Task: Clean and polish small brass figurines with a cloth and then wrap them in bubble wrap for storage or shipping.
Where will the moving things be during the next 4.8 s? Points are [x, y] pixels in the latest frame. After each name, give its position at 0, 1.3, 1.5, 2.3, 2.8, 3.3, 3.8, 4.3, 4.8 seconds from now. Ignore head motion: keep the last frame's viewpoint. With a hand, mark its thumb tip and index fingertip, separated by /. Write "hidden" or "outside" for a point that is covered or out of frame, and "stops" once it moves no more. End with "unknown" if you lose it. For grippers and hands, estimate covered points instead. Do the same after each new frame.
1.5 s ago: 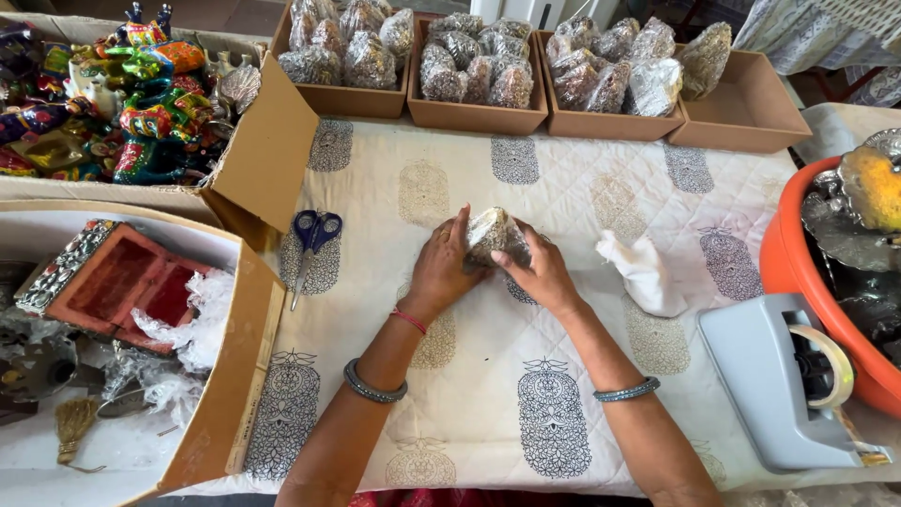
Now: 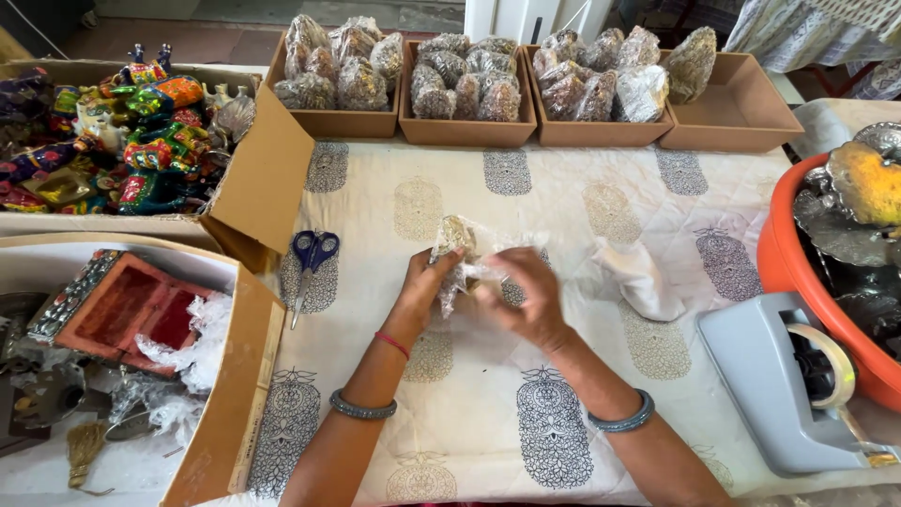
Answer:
small brass figurine: [452, 251] [451, 288] [444, 289] [433, 295] [437, 289] [436, 281] [440, 279] [449, 287] [445, 289]
left hand: [462, 249]/[465, 250] [441, 251]/[429, 282] [421, 258]/[411, 287] [392, 267]/[392, 268] [432, 300]/[416, 283] [427, 292]/[412, 280] [435, 288]/[419, 276] [442, 299]/[425, 284] [441, 300]/[426, 287]
right hand: [480, 290]/[488, 258] [463, 306]/[470, 260] [465, 304]/[471, 262] [485, 302]/[487, 239] [526, 254]/[527, 258] [476, 321]/[475, 316] [469, 320]/[470, 316] [462, 331]/[464, 328] [481, 319]/[477, 285]

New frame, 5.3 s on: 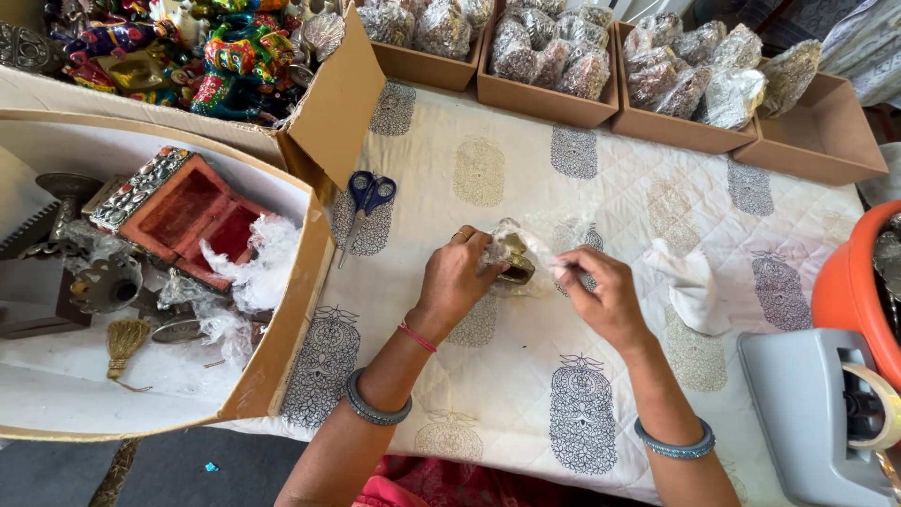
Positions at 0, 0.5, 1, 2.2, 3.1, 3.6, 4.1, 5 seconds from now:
left hand: [505, 266]/[488, 243] [501, 269]/[500, 235] [501, 269]/[495, 246] [484, 257]/[488, 235] [511, 323]/[508, 268] [505, 307]/[501, 273] [508, 280]/[503, 237] [506, 281]/[516, 251]
right hand: [559, 269]/[558, 260] [509, 311]/[501, 293] [525, 274]/[537, 249] [518, 278]/[530, 262] [515, 281]/[522, 260] stops

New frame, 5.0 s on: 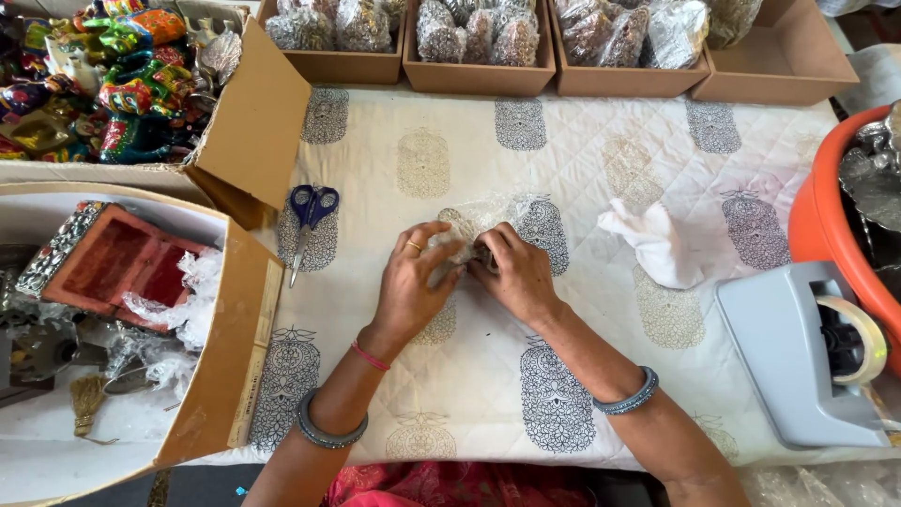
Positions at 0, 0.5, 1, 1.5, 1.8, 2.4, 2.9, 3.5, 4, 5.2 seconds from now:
left hand: [456, 270]/[458, 239] [459, 275]/[462, 259] [451, 260]/[419, 219] [451, 271]/[439, 233] [451, 267]/[458, 240] [453, 268]/[430, 231] [451, 279]/[438, 236] [456, 273]/[437, 234] [457, 275]/[442, 239] [454, 269]/[455, 246]
right hand: [469, 265]/[480, 247] [473, 262]/[480, 246] [473, 262]/[481, 244] [472, 264]/[480, 245] [471, 263]/[481, 246] [473, 266]/[473, 242] [441, 274]/[437, 238] [467, 254]/[470, 251] [468, 254]/[462, 246] [468, 253]/[464, 245]

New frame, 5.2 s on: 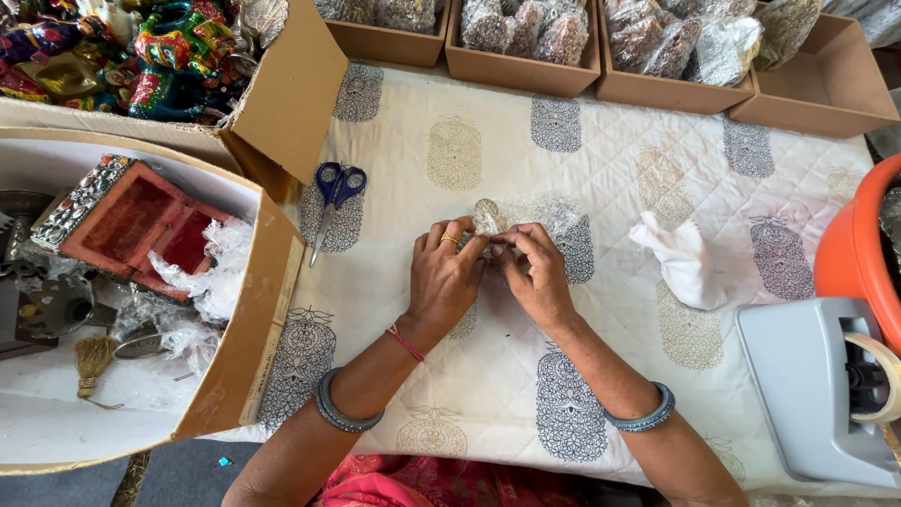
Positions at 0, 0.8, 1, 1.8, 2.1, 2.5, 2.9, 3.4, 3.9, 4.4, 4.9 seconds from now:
clear plastic wrap sheet: [518, 220] [531, 233] [530, 232] [532, 222] [520, 227] [532, 228] [524, 229] [513, 247] [512, 243] [499, 233] [497, 231]
left hand: [480, 263]/[485, 240] [480, 263]/[489, 244] [480, 264]/[490, 243] [474, 258]/[483, 241] [469, 252]/[470, 233] [471, 252]/[471, 235] [470, 251]/[470, 235] [473, 255]/[473, 235] [475, 257]/[481, 239] [478, 258]/[489, 244] [480, 259]/[496, 225]
right hand: [497, 248]/[493, 240] [566, 230]/[594, 199] [556, 236]/[573, 213] [559, 190]/[576, 163] [536, 212]/[557, 180] [607, 181]/[601, 182] [550, 216]/[547, 196] [530, 244]/[526, 227] [530, 240]/[532, 225] [518, 250]/[505, 237] [505, 279]/[499, 249]

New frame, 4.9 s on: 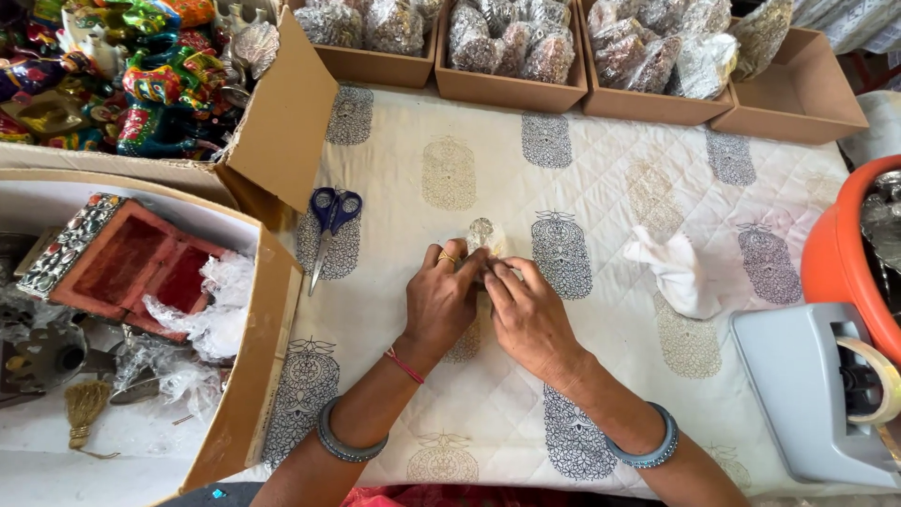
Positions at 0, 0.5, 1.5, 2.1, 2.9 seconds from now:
left hand: [471, 281]/[485, 246] [472, 280]/[485, 254] [472, 286]/[486, 251] [474, 287]/[487, 262] [474, 287]/[487, 268]
right hand: [498, 299]/[490, 270] [507, 269]/[499, 246] [494, 274]/[491, 253] [498, 273]/[488, 249] [501, 278]/[493, 252]

